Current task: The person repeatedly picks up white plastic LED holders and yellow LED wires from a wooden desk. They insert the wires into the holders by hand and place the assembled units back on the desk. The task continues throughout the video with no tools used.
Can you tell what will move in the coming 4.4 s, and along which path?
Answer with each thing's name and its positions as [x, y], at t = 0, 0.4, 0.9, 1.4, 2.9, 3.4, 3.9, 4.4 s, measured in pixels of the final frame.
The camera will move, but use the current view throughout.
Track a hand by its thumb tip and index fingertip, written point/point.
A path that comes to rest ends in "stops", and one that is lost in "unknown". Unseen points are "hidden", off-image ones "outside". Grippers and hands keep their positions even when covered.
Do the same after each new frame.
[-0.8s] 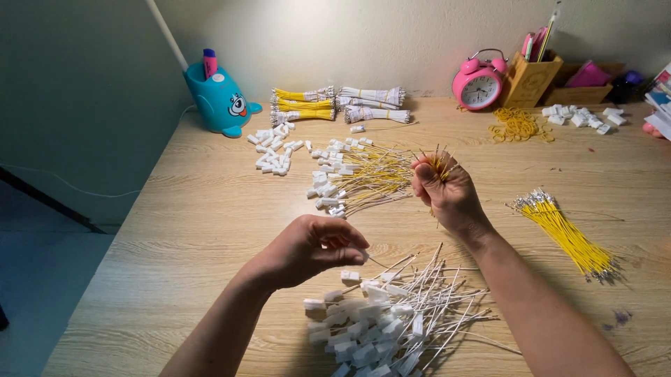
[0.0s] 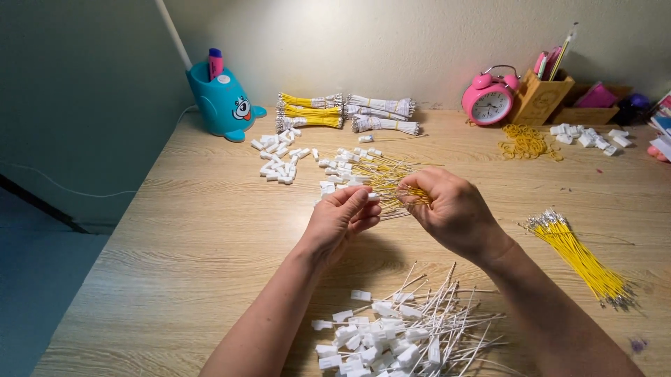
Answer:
bunch of yellow LED wires: [415, 194] [408, 195] [413, 194] [411, 199] [414, 201] [414, 202] [411, 202] [405, 208]
white plastic LED holder with white wire: [372, 196] [370, 198] [369, 202] [371, 204] [378, 206] stops
left hand: [365, 189]/[371, 187] [362, 188]/[372, 191] [359, 188]/[372, 199] [360, 189]/[374, 203] [371, 197]/[382, 197] [373, 201]/[380, 200] stops
right hand: [401, 194]/[399, 187] [399, 200]/[394, 193] [398, 204]/[399, 198] [400, 211]/[398, 199] [411, 213]/[402, 204] [411, 216]/[403, 208] [405, 215]/[401, 205] [389, 214]/[389, 206]

